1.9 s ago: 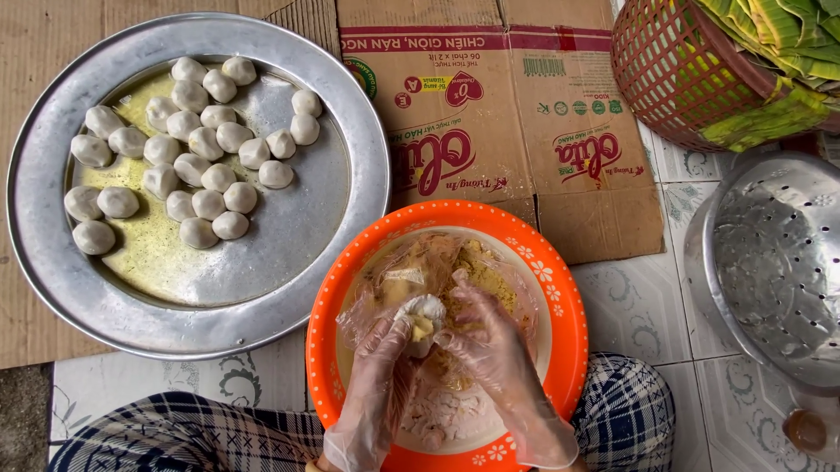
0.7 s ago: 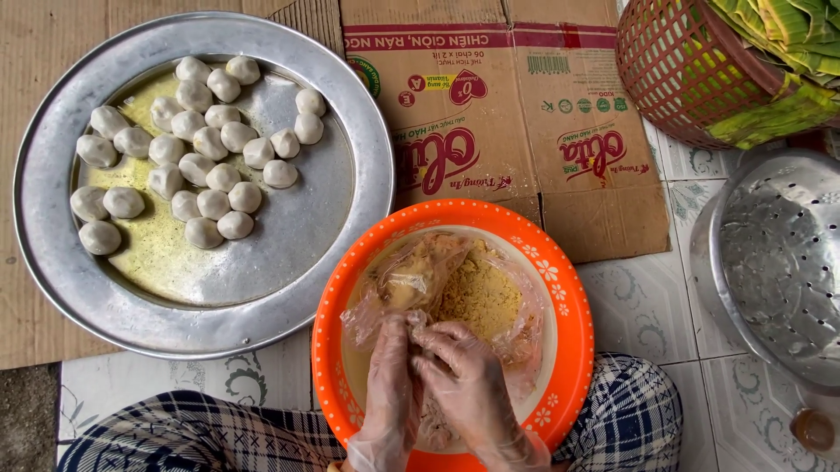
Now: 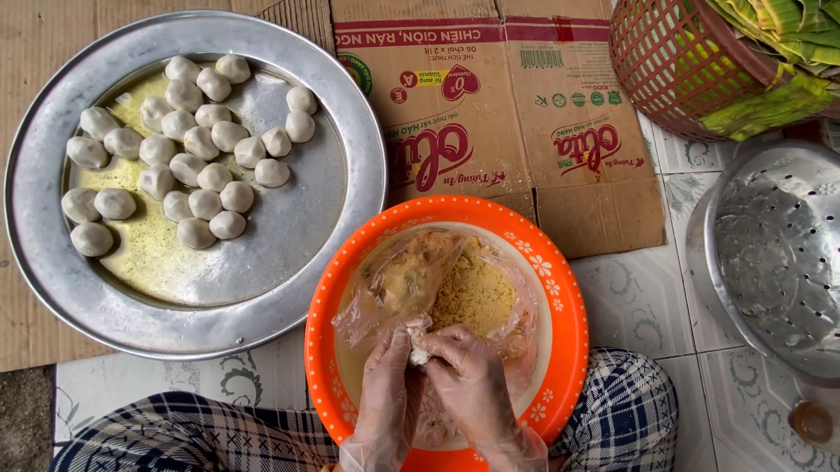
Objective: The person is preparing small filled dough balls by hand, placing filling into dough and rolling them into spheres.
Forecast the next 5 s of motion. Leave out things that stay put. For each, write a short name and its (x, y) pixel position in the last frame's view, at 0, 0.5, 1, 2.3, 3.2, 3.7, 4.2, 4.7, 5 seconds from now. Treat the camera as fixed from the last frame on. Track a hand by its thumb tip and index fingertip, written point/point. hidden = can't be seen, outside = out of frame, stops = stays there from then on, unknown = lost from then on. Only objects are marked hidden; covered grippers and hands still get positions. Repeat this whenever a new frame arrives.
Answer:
white filled dough ball: (417, 342) (420, 348) (408, 353) hidden (459, 351) (456, 357) (454, 358) (459, 360) (450, 354)
left hand: (403, 338)/(416, 326) (409, 341)/(423, 332) (387, 324)/(405, 325) (430, 331)/(419, 281) (446, 358)/(455, 330) (448, 365)/(452, 335) (452, 367)/(457, 324) (446, 363)/(463, 333) (429, 349)/(451, 328)
right hand: (428, 367)/(420, 341) (426, 359)/(422, 340) (436, 441)/(428, 427) (459, 337)/(437, 366) (468, 378)/(471, 340) (480, 370)/(479, 351) (480, 378)/(486, 352) (473, 366)/(464, 338) (457, 383)/(459, 332)

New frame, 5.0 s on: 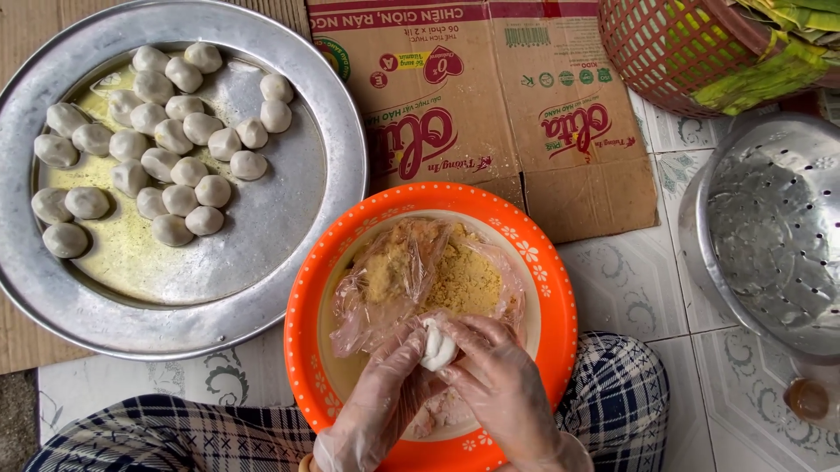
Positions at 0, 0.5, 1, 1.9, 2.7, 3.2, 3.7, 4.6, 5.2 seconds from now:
white filled dough ball: (437, 345) (445, 355) (445, 359) (447, 344) hidden hidden hidden (435, 366) (112, 267)
left hand: (416, 340)/(439, 318) (428, 352)/(445, 332) (434, 351)/(451, 331) (422, 341)/(452, 320) (458, 319)/(433, 259) (415, 296)/(392, 241) (505, 355)/(471, 331) (421, 345)/(439, 321) (167, 273)/(156, 233)
right hand: (445, 374)/(445, 322) (452, 379)/(456, 345) (480, 373)/(481, 352) (462, 368)/(471, 340) (468, 345)/(429, 320) (462, 342)/(443, 299) (495, 331)/(458, 289) (538, 337)/(515, 254) (429, 417)/(389, 376)

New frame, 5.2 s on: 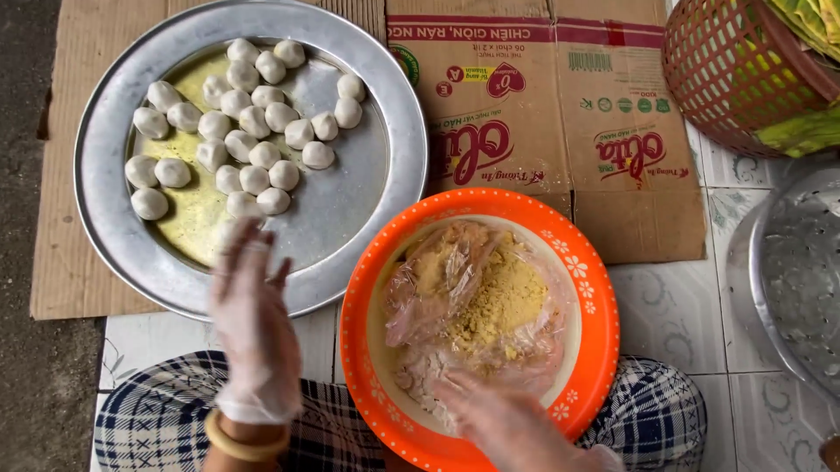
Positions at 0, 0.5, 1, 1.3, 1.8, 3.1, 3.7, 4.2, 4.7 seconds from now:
white filled dough ball: hidden hidden (453, 391) (446, 373) (404, 368) (451, 372) (429, 354) (427, 359) (425, 350)
left hand: (265, 246)/(255, 211) (370, 326)/(389, 305) (426, 385)/(425, 351) (442, 380)/(450, 351) (401, 364)/(402, 345) (455, 380)/(460, 351) (438, 369)/(432, 337) (434, 363)/(436, 343) (433, 348)/(437, 334)
right hand: (469, 426)/(434, 379) (423, 379)/(411, 392) (460, 411)/(437, 363) (455, 389)/(456, 350) (420, 391)/(416, 390) (477, 419)/(478, 394) (517, 337)/(508, 301) (486, 335)/(480, 314) (491, 311)/(492, 285)

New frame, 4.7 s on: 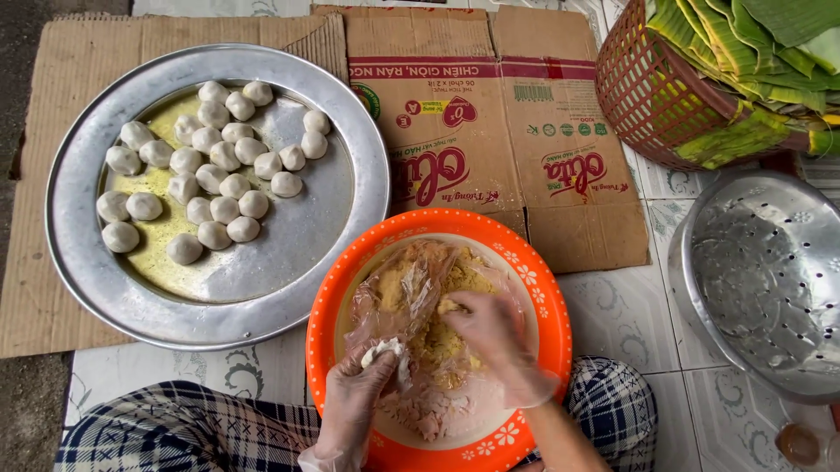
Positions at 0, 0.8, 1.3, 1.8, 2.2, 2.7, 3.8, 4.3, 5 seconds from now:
white filled dough ball: (387, 361) (429, 334) (445, 321) (440, 323) (433, 320) (450, 323) (449, 340) (442, 345) (415, 353)
lump of yellow filling: (450, 305) (478, 299) (456, 327) (450, 322) (433, 316) (453, 319) hidden hidden hidden
left hand: (394, 358)/(398, 344) (435, 345)/(424, 311) (435, 324)/(448, 325) (434, 321)/(442, 327) (420, 307)/(439, 305) (437, 321)/(455, 316) (429, 317)/(451, 318) (434, 340)/(450, 323) (403, 312)/(426, 321)
right hand: (449, 319)/(449, 295) (478, 324)/(486, 279) (451, 346)/(449, 315) (452, 348)/(452, 313) (488, 316)/(486, 303) (451, 339)/(455, 304) (451, 357)/(456, 332) (452, 369)/(453, 336) (463, 384)/(456, 369)

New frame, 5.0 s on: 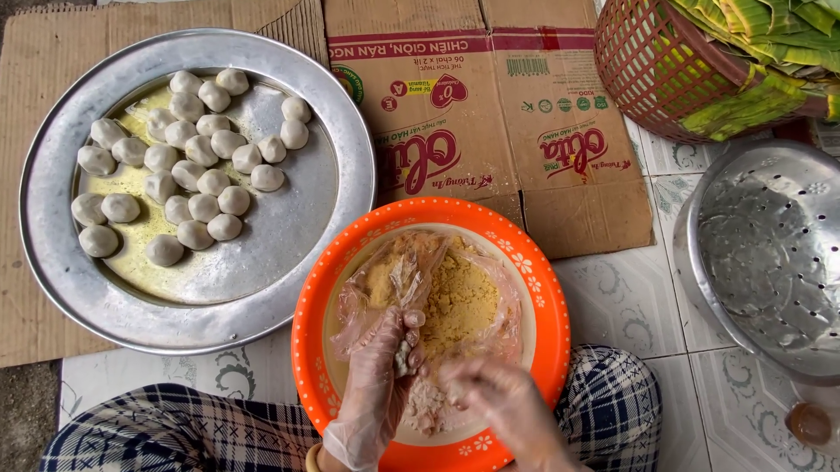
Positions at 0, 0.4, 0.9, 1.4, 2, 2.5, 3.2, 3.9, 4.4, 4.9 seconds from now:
white filled dough ball: (404, 353) (453, 353) hidden hidden (475, 374) (437, 368) (429, 372) (432, 371) (436, 377) (404, 362)
left hand: (391, 311)/(416, 320) (387, 351)/(411, 302) (447, 334)/(421, 275) (450, 314)/(420, 264) (443, 322)/(423, 271) (431, 353)/(455, 319) (420, 350)/(453, 334) (414, 343)/(437, 322) (424, 357)/(453, 344) (401, 361)/(409, 328)
right hand: (456, 383)/(449, 367) (466, 341)/(438, 329) (489, 339)/(448, 325) (489, 340)/(448, 302) (491, 343)/(456, 344) (480, 380)/(489, 319) (438, 394)/(439, 364) (448, 404)/(458, 353) (447, 396)/(449, 378) (456, 393)/(456, 353)

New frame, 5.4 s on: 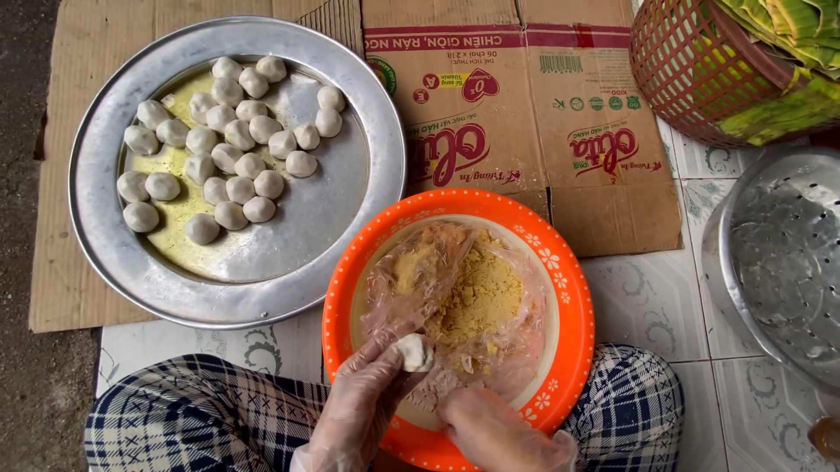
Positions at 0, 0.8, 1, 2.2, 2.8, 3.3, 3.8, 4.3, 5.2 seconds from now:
white filled dough ball: (413, 351) (456, 368) (412, 361) (478, 373) hidden hidden hidden (244, 223) (244, 223)
left hand: (395, 352)/(408, 330) (429, 367)/(453, 352) (400, 360)/(408, 339) (412, 314)/(417, 274) (486, 306)/(449, 250) (466, 322)/(460, 271) (512, 336)/(497, 268) (228, 228)/(222, 211) (365, 306)/(375, 282)
right hand: (454, 433)/(451, 435) (456, 357)/(469, 317) (493, 388)/(490, 379) (480, 334)/(460, 347) (501, 342)/(471, 309) (505, 334)/(479, 344) (542, 336)/(496, 291) (459, 379)/(454, 348) (402, 372)/(402, 373)

